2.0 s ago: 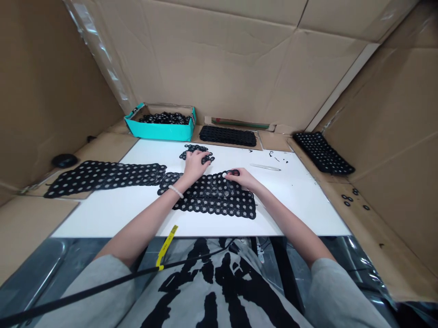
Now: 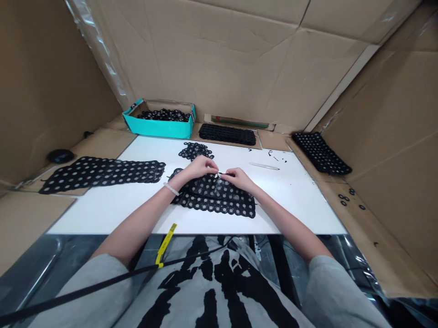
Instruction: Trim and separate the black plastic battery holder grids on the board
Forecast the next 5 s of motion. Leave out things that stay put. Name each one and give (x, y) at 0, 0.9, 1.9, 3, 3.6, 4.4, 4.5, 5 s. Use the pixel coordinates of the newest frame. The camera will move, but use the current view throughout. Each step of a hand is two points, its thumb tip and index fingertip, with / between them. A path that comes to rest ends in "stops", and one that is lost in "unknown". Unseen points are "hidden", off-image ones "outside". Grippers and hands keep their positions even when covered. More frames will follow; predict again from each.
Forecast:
black plastic ring grid: (213, 187) (214, 186) (215, 186) (218, 186) (212, 190) (218, 178) (215, 186) (217, 189)
left hand: (218, 172)/(217, 173) (214, 167)/(215, 169) (211, 170)/(216, 167) (218, 172)/(215, 174) (210, 174)/(212, 172) (213, 173)/(211, 174) (212, 174)/(209, 172) (222, 181)/(220, 179)
right hand: (221, 176)/(227, 182) (226, 179)/(223, 181) (229, 180)/(221, 180) (234, 176)/(223, 177) (220, 190)/(218, 191) (227, 173)/(226, 177) (225, 180)/(228, 182) (224, 181)/(224, 181)

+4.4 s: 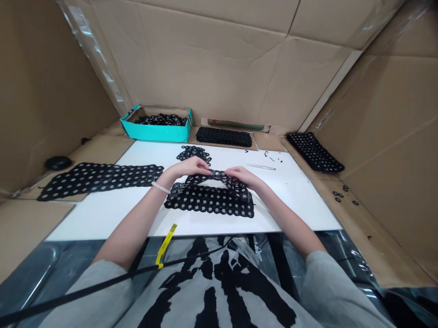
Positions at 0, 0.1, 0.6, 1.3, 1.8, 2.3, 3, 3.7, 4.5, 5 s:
black plastic ring grid: (216, 179) (214, 187) (215, 190) (214, 185) (218, 186) (217, 184) (219, 187) stops
left hand: (211, 174)/(209, 176) (210, 175)/(207, 174) (220, 182)/(218, 181) (201, 161)/(204, 160) (219, 183)/(217, 178) (202, 156)/(204, 154) (218, 176)/(216, 174) unknown
right hand: (224, 174)/(224, 179) (223, 181)/(225, 183) (222, 182)/(222, 182) (225, 182)/(220, 184) (224, 179)/(216, 179) (230, 182)/(224, 184) (218, 178)/(219, 183) (224, 180)/(226, 183) (225, 178)/(224, 182) (227, 178)/(221, 176)

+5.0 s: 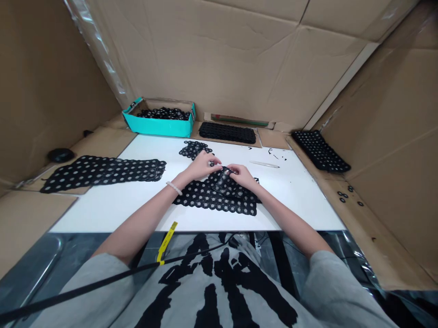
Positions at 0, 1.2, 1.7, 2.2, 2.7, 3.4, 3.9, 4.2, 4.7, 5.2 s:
left hand: (220, 166)/(220, 164) (203, 148)/(203, 146) (221, 175)/(220, 173) (205, 149)/(205, 151) (221, 169)/(220, 165) (206, 152)/(208, 148) (219, 162)/(218, 165) (213, 158)/(213, 152) (224, 178)/(225, 173) (222, 172)/(224, 168)
right hand: (230, 174)/(223, 173) (233, 176)/(229, 179) (231, 175)/(222, 173) (233, 175)/(229, 178) (230, 174)/(225, 174) (231, 173)/(228, 175) (228, 176)/(235, 178) (227, 175)/(232, 178) (227, 176)/(225, 176) (227, 177)/(224, 173)

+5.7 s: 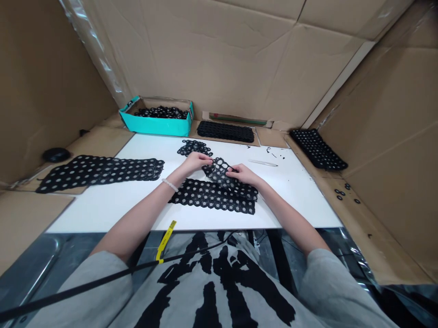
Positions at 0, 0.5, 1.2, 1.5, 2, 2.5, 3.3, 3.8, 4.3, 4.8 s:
left hand: (213, 162)/(213, 162) (225, 173)/(222, 170) (211, 156)/(210, 148) (228, 172)/(226, 171) (209, 152)/(210, 147) (220, 165)/(219, 166) (222, 167)/(223, 167) (205, 156)/(204, 154) (222, 166)/(221, 166) (201, 148)/(202, 149)

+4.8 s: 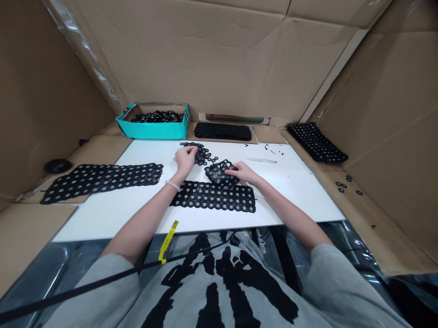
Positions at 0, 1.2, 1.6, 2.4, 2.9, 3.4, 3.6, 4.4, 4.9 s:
left hand: (198, 150)/(199, 151) (201, 153)/(203, 149) (225, 173)/(226, 168) (224, 169)/(222, 170) (200, 149)/(202, 154) (218, 165)/(218, 162) (223, 172)/(223, 169) (218, 164)/(218, 162) (224, 171)/(223, 168)
right hand: (224, 171)/(232, 174) (225, 173)/(236, 174) (224, 173)/(231, 177) (225, 174)/(226, 175) (221, 174)/(231, 176) (221, 173)/(227, 176) (222, 172)/(224, 176) (224, 170)/(226, 173) (223, 170)/(224, 173)

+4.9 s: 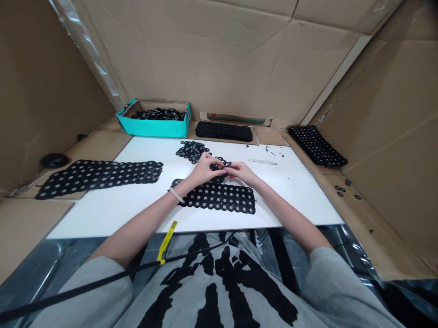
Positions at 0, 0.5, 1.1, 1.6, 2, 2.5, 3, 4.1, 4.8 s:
left hand: (225, 171)/(223, 168) (192, 148)/(194, 145) (225, 173)/(223, 171) (222, 171)/(222, 170) (223, 170)/(224, 171) (202, 154)/(203, 154) (222, 169)/(221, 169) (200, 150)/(202, 150) (196, 147)/(199, 148)
right hand: (224, 170)/(225, 173) (226, 167)/(227, 169) (224, 172)/(227, 168) (224, 173)/(229, 167) (224, 173)/(230, 170) (228, 172)/(226, 169) (224, 174)/(223, 169) (227, 175)/(224, 168) (232, 175)/(225, 167)

